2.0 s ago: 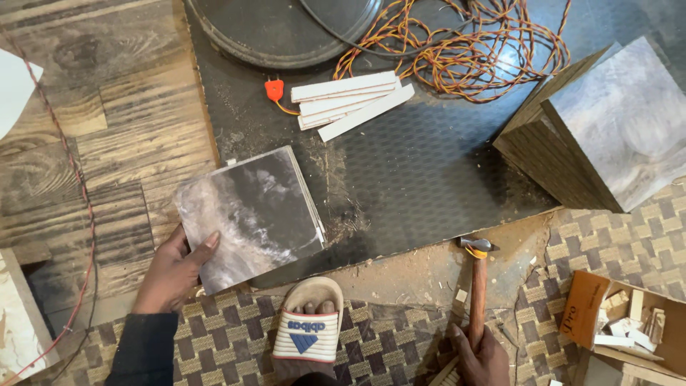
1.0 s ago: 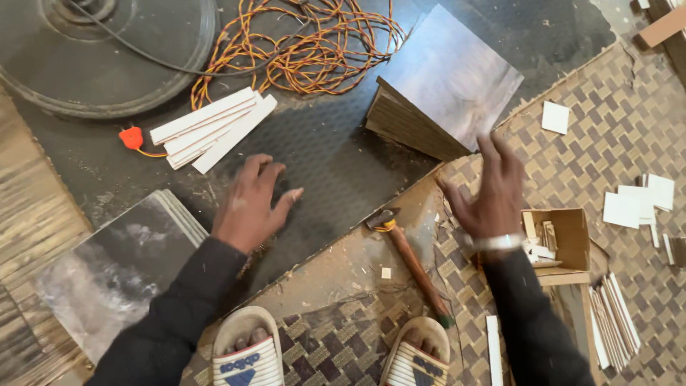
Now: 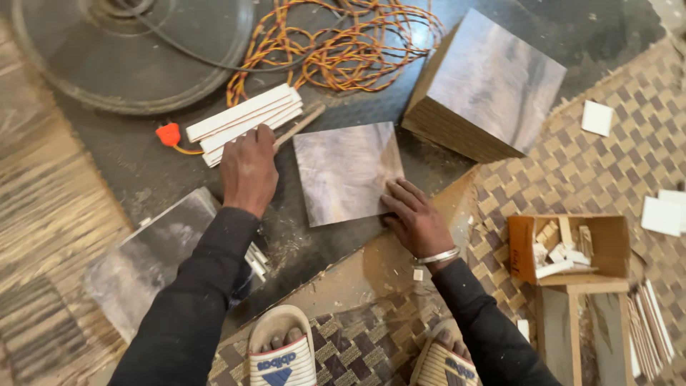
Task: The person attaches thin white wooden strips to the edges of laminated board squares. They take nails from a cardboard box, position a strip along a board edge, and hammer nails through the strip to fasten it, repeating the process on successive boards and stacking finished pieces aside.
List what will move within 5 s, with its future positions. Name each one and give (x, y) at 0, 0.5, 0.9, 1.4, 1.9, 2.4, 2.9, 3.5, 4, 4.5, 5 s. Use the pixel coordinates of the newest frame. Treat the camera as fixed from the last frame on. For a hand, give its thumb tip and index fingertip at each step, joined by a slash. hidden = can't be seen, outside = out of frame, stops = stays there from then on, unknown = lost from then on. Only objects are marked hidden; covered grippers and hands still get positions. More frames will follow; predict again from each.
wooden-handled hammer: (444, 262) (444, 262) (444, 262) (444, 262) (444, 262) (444, 253) (443, 256) (444, 257) (439, 284) (442, 283) (441, 256)
thin white wooden strip: (292, 131) (359, 179) (358, 187) (365, 189) (352, 200) (348, 200) (348, 200) (348, 200) (348, 200) (348, 200) (342, 203)
small white wooden block: hidden hidden hidden (459, 222) (416, 195) stops
left hand: (271, 141)/(271, 134) (326, 188)/(329, 175) (329, 205)/(322, 180) (343, 200)/(340, 184) (312, 213)/(311, 192) (289, 248)/(293, 251) (293, 249)/(295, 245) (307, 239)/(303, 218) (354, 231)/(356, 227) (378, 207)/(374, 205) (388, 194)/(384, 193)
right hand: (390, 216)/(387, 193) (559, 236)/(574, 230) (509, 242)/(523, 240) (455, 215)/(462, 218) (432, 190)/(441, 178) (448, 274)/(461, 253) (447, 276)/(457, 260) (448, 277)/(457, 262) (442, 303)/(421, 300) (440, 325)/(433, 321) (441, 286)/(445, 287)

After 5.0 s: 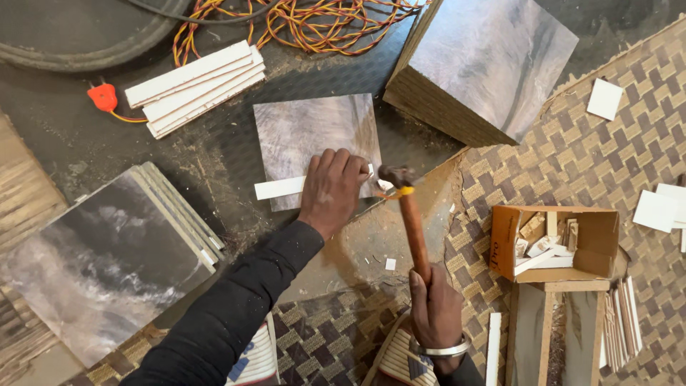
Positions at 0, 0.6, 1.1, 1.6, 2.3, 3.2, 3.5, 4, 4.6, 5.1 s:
wooden-handled hammer: (417, 244) (416, 242) (420, 252) (405, 249) (405, 256) (405, 259) (404, 261) (399, 262) (402, 260) (426, 246)
left hand: (366, 175)/(361, 173) (367, 176)/(364, 173) (357, 189)/(350, 172) (266, 237)/(267, 213) (276, 213)/(278, 212) (334, 214)/(341, 204) (337, 218)/(346, 205) (341, 230)/(346, 203) (340, 209)/(344, 201) (364, 242)/(365, 238)
right hand: (415, 274)/(420, 274) (417, 268)/(420, 277) (420, 283)/(422, 287) (407, 281)/(405, 288) (409, 285)/(404, 288) (407, 288)/(402, 292) (404, 291)/(400, 293) (401, 293)/(398, 293) (403, 291)/(398, 292) (394, 275)/(399, 275)

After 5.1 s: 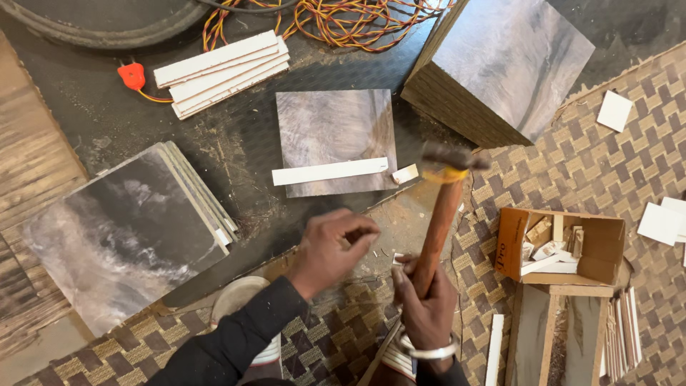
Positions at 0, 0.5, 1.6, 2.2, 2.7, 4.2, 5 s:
wooden-handled hammer: (434, 242) (425, 207) (401, 228) (399, 232) (409, 253) (378, 260) (380, 260)
dark marbled board square: (123, 238) (123, 238) (123, 238) (123, 238) (123, 238) (96, 248) (94, 251)
thin white wooden strip: (330, 170) (330, 170) (330, 174) (330, 172) (347, 164) stops
left hand: (372, 236)/(373, 232) (374, 246)/(372, 237) (365, 171)/(361, 166) (364, 172)/(362, 165) (369, 180)/(370, 166) (247, 227)/(249, 219) (293, 214)/(301, 198)
right hand: (399, 271)/(404, 272) (385, 238)/(397, 236) (404, 266)/(406, 269) (403, 261)/(403, 266) (407, 287)/(400, 289) (382, 295)/(379, 296) (382, 295)/(380, 294)

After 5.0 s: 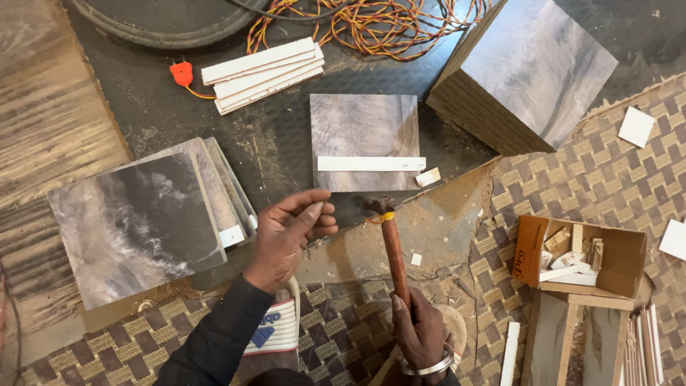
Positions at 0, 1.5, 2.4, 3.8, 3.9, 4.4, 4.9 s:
wooden-handled hammer: (396, 263) (393, 262) (389, 225) (402, 234) (406, 243) (394, 250) (398, 253)
left hand: (316, 210)/(325, 196) (321, 204)/(323, 195) (345, 169)/(342, 164) (343, 181)/(337, 158) (321, 197)/(317, 174) (291, 218)/(294, 207) (296, 210)/(295, 208)
right hand: (397, 297)/(394, 296) (394, 296)/(393, 297) (391, 256)/(396, 253) (406, 269)/(412, 269) (408, 276)/(411, 278) (401, 285)/(403, 281) (403, 288)/(404, 286)

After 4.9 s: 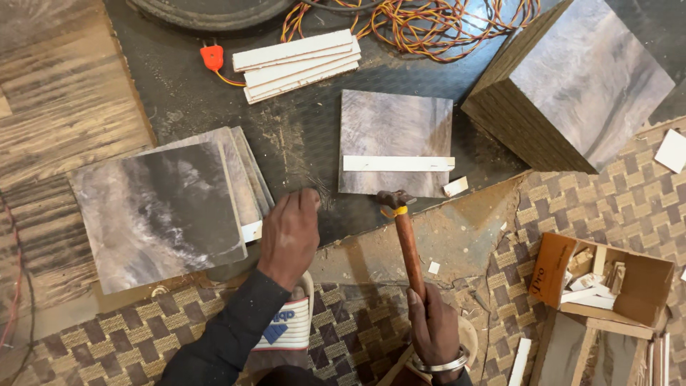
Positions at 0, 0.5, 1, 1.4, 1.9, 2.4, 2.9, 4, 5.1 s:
wooden-handled hammer: (411, 256) (409, 257) (410, 255) (403, 227) (403, 223) (399, 225) (406, 225) (426, 235) (404, 228)
left hand: (313, 205)/(313, 203) (332, 222)/(335, 200) (343, 207)/(345, 201) (355, 165)/(352, 160) (355, 167)/(353, 165) (355, 165)/(352, 164) (356, 167)/(352, 165) (355, 172)/(351, 158) (352, 172)/(353, 155)
right hand: (414, 292)/(414, 290) (412, 292)/(413, 289) (414, 291)/(411, 289) (408, 264)/(410, 261) (408, 259)/(413, 255) (408, 258)/(413, 257) (411, 260)/(416, 261) (426, 267)/(427, 271) (413, 264)/(416, 269)

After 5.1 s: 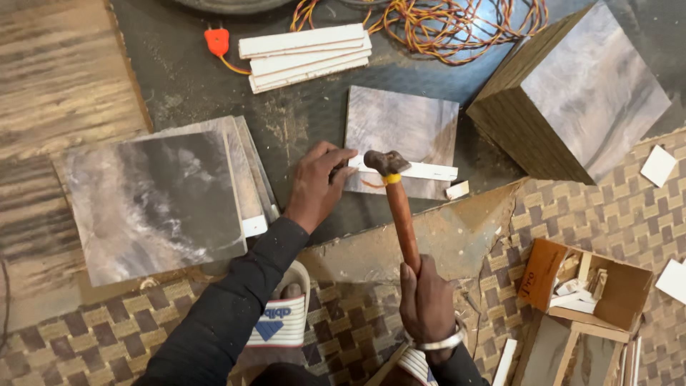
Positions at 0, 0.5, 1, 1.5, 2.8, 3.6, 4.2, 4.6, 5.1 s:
wooden-handled hammer: (404, 228) (418, 224) (424, 289) (435, 283) stops
thin white wooden strip: (406, 168) (402, 168) (397, 167) (386, 172) (383, 178) (369, 174) (356, 178) (357, 189) (354, 179)
small white wooden block: (458, 190) (458, 190) (458, 190) (458, 190) (433, 191) (448, 189) (476, 205) stops
left hand: (351, 169)/(353, 151) (355, 168)/(355, 150) (358, 175)/(355, 156) (379, 190)/(382, 156) (408, 186)/(411, 168) (388, 184)/(399, 165) (374, 191)/(390, 171) (369, 203)/(389, 184) (373, 190)/(387, 170)
right hand: (407, 264)/(410, 268) (421, 261)/(424, 272) (434, 317)/(423, 331) (455, 209)/(475, 181) (425, 193)/(432, 178) (440, 200)/(453, 191) (542, 259)/(552, 257) (526, 249)/(533, 262) (463, 214)/(473, 216)

